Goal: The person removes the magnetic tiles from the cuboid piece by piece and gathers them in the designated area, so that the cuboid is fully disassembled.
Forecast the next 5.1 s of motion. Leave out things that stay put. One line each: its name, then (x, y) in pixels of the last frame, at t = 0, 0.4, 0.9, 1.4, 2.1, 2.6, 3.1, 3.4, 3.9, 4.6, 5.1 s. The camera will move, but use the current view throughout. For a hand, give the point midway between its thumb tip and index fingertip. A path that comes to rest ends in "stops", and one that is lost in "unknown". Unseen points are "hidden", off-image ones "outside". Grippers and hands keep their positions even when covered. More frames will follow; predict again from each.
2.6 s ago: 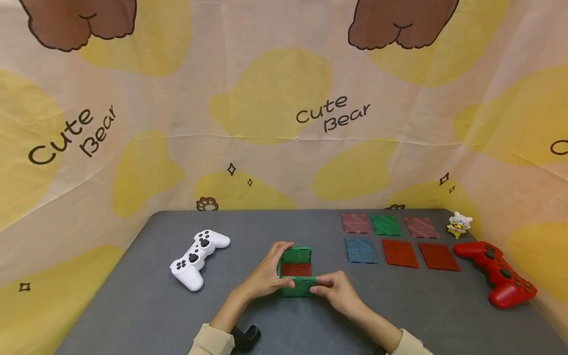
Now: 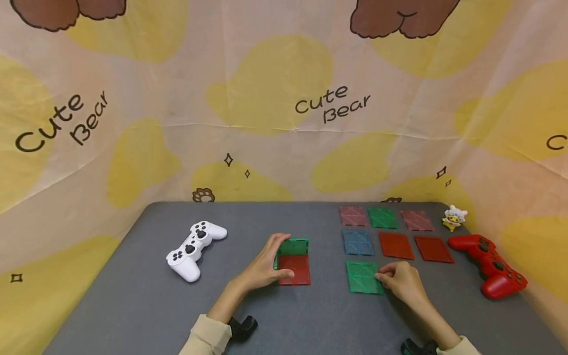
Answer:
green square magnetic tile: (294, 247) (294, 247) (294, 247) (295, 245) (334, 228) (408, 247) (410, 268) (412, 279) stops
right hand: (376, 277) (352, 254) (300, 241) (302, 242) (347, 225) (420, 245) unknown

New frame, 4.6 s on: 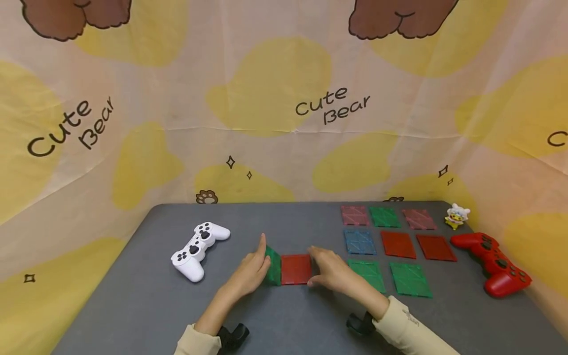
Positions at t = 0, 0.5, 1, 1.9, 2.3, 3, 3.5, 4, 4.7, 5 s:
green square magnetic tile: (273, 266) (272, 266) (275, 253) (284, 246) (285, 246) (284, 246) (287, 249) (305, 271) (337, 307) (355, 311)
red square magnetic tile: (296, 269) (297, 269) (306, 254) (347, 237) (392, 235) (430, 263) (453, 280) (450, 281) stops
left hand: (263, 246) (263, 247) (265, 243) (271, 242) (272, 242) (273, 244) (276, 247) (294, 265) (325, 300) (342, 306)
right hand: (307, 266) (298, 271) (308, 249) (357, 232) (408, 232) unknown

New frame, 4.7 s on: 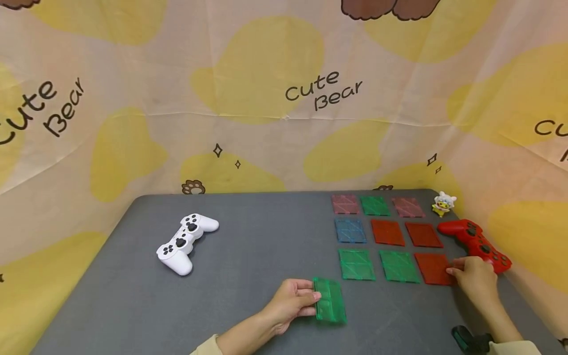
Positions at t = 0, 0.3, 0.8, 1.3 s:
green square magnetic tile: (329, 300) (347, 303) (362, 307) (363, 307)
left hand: (317, 291) (333, 297) (346, 302) (347, 304)

